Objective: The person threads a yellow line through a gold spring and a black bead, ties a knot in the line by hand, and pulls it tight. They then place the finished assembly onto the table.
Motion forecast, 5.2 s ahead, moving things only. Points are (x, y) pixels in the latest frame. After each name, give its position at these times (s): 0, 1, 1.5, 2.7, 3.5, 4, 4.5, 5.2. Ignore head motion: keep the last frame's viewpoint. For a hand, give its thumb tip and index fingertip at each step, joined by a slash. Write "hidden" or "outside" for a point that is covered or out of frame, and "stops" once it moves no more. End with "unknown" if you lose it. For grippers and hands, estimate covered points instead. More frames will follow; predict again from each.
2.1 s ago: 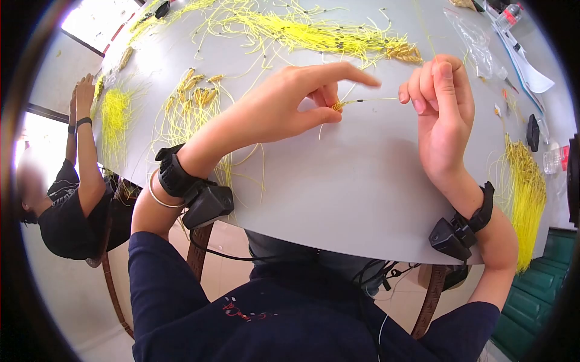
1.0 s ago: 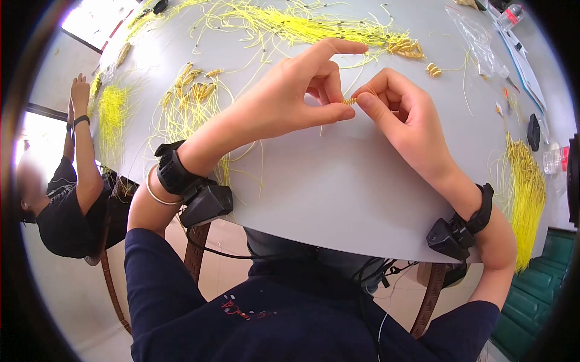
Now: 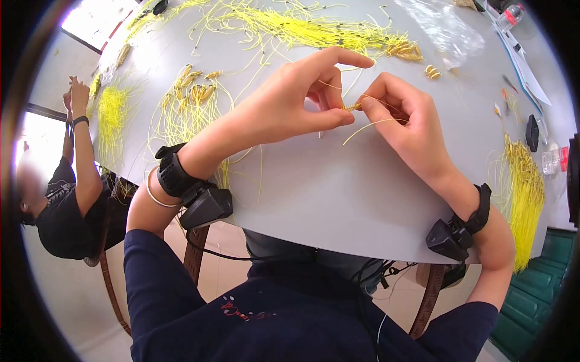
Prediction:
gold spring: (352, 108) (349, 109) (344, 99) (343, 85) hidden hidden hidden hidden
yellow line: (370, 125) (374, 98) (378, 103) (364, 79) (358, 90) (369, 82) (358, 96) (371, 86)
left hand: (343, 116)/(370, 64) (341, 110)/(373, 64) (339, 106)/(367, 57) (339, 93)/(360, 51) (334, 74)/(338, 90) (348, 90)/(348, 105) (356, 101)/(348, 114) (348, 96)/(348, 108)
right hand: (368, 105)/(373, 114) (366, 99)/(366, 107) (364, 97)/(360, 95) (383, 76)/(375, 88) (369, 94)/(365, 114) (391, 89)/(365, 118) (364, 101)/(364, 105) (386, 92)/(402, 104)

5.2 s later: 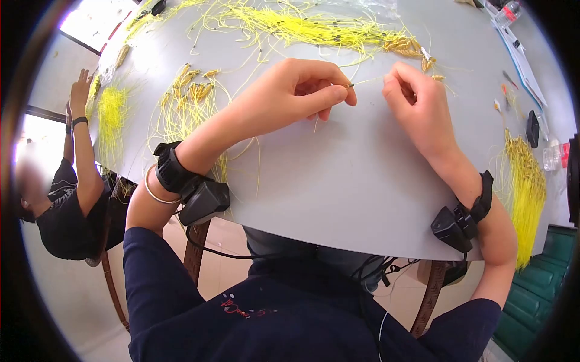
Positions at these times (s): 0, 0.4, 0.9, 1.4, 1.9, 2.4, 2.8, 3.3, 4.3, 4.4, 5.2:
gold spring: hidden (346, 88) (350, 79) (352, 93) (361, 98) (334, 215) (307, 250) (306, 252) (320, 241) (321, 241) (349, 203)
yellow line: (369, 81) (370, 69) (378, 80) (379, 83) (388, 77) (372, 125) (361, 143) (354, 178) (359, 177) (360, 178) (365, 179)
clear plastic bag: (356, 9) (356, 9) (356, 9) (356, 9) (356, 9) (356, 9) (356, 9) (356, 9) (500, 34) (514, 37) (480, 54)
left hand: (346, 91)/(346, 103) (344, 98)/(348, 93) (343, 74)/(340, 74) (345, 90)/(340, 89) (348, 97)/(355, 87) (328, 212)/(341, 207) (301, 249)/(303, 239) (293, 252)/(296, 238) (308, 243)/(308, 229) (309, 242)/(307, 229) (343, 204)/(335, 196)
right hand: (384, 87)/(400, 98) (371, 87)/(366, 71) (368, 86)/(369, 83) (367, 88)/(368, 85) (365, 92)/(362, 96) (369, 81)/(362, 97) (398, 49)/(382, 43) (394, 36)/(394, 15) (497, 50)/(509, 61) (498, 52)/(509, 61) (393, 42)/(396, 42)

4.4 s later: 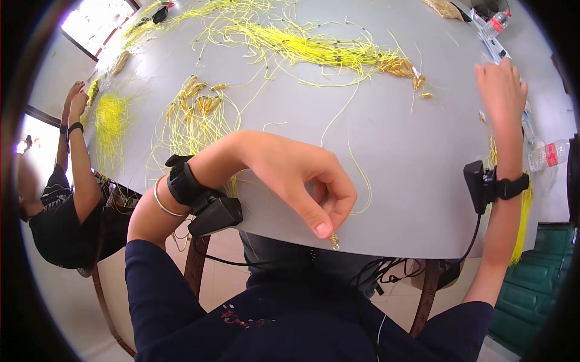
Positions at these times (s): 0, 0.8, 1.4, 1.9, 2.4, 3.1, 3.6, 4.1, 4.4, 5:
gold spring: (334, 240) (358, 205) hidden hidden hidden (334, 78) (342, 76) (347, 94) (346, 101) (345, 114)
yellow line: (366, 184) (371, 185) (352, 83) (351, 83) (348, 84) (348, 84) (350, 83) (348, 86) (355, 91) (349, 88)
clear plastic bag: (497, 56) (466, 77) stops
left hand: (325, 241)/(320, 231) (353, 206)/(345, 200) (339, 75)/(331, 78) (337, 71)/(324, 81) (329, 67)/(326, 79) (332, 66)/(331, 83) (338, 77)/(332, 88) (344, 95)/(337, 89) (344, 103)/(339, 92) (343, 96)/(335, 94)
right hand: (483, 68)/(493, 75) (389, 65)/(392, 64) (393, 70)/(385, 88) (381, 79)/(372, 73) (379, 85)/(374, 86) (377, 89)/(368, 89) (372, 88)/(360, 86) (359, 90)/(352, 90) (354, 98)/(348, 98) (352, 98)/(348, 105)

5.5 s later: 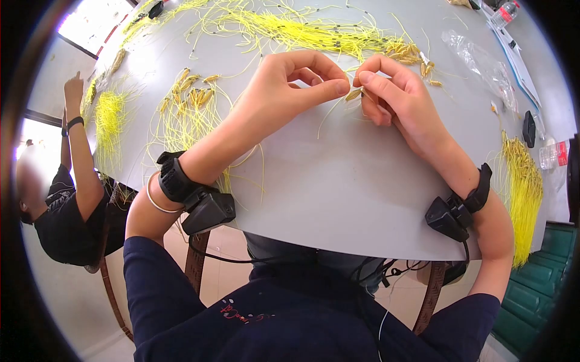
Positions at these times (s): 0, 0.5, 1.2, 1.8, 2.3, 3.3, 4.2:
gold spring: (353, 94) (342, 89) (341, 86) (340, 92) (339, 98) (335, 110) (320, 100)
yellow line: (353, 71) (344, 70) (328, 73) (334, 59) (332, 61) (380, 73) (342, 118)
left hand: (342, 89)/(337, 87) (322, 48)/(327, 56) (271, 29)/(298, 14) (343, 67)/(340, 28) (345, 81)/(347, 46) (352, 98)/(356, 67) (333, 86)/(332, 75)
right hand: (364, 74)/(358, 86) (356, 81)/(346, 78) (349, 90)/(355, 92) (353, 93)/(358, 91) (358, 83)/(363, 82) (366, 76)/(369, 79) (357, 84)/(349, 77)

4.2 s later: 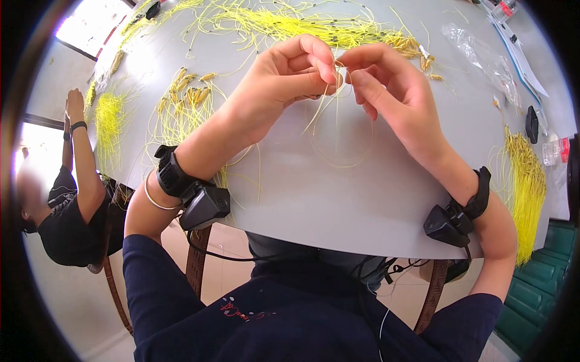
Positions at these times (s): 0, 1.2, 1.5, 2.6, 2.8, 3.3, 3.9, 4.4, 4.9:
gold spring: (314, 96) hidden hidden (311, 92) (311, 90) (329, 110) (309, 168) (313, 174) (328, 131)
yellow line: (337, 113) (364, 66) (364, 67) (359, 99) (356, 72) (376, 77) (366, 139) (333, 151) (385, 83)
black bead: hidden (348, 79) (343, 80) hidden hidden (362, 88) hidden hidden hidden
left hand: (327, 81)/(326, 69) (340, 85)/(342, 59) (347, 97)/(350, 70) (332, 72)/(334, 46) (332, 70)/(336, 46) (350, 96)/(351, 62) (372, 133)/(371, 130) (361, 123)/(344, 130) (350, 108)/(330, 111)
right hand: (353, 78)/(344, 72) (408, 48)/(402, 44) (389, 53)/(384, 52) (362, 68)/(347, 79) (373, 62)/(359, 67) (405, 49)/(397, 39) (394, 52)/(376, 37) (375, 59)/(352, 41) (428, 22)/(417, 26)

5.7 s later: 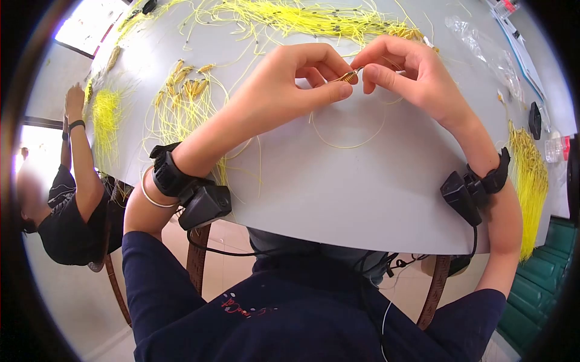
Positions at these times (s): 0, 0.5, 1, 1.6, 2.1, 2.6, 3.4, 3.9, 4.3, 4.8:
gold spring: (346, 77) (348, 71) (348, 66) (348, 59) (348, 70) (350, 71) (343, 61) (336, 52) (343, 60) (342, 66)
yellow line: (346, 148) (349, 145) (355, 142) (353, 134) (379, 69) (383, 68) (382, 49) (371, 56) (369, 48) (364, 107)
black bead: (360, 69) (354, 69) (360, 74) (360, 53) (359, 66) (362, 68) (352, 55) (351, 57) stops
left hand: (347, 92)/(344, 82) (351, 87)/(344, 85) (364, 81)/(353, 94) (354, 61)/(343, 74) (353, 80)/(336, 81) (354, 82)/(340, 83) (349, 73)/(348, 72) (344, 63)/(345, 66) (339, 58)/(337, 55) (341, 56)/(339, 57)
right hand: (366, 72)/(356, 68) (365, 78)/(371, 73) (373, 77)/(380, 71) (380, 59)/(370, 82) (366, 70)/(381, 79) (371, 75)/(386, 83) (372, 55)/(370, 52) (367, 65)/(361, 60) (402, 36)/(391, 31) (357, 68)/(357, 66)

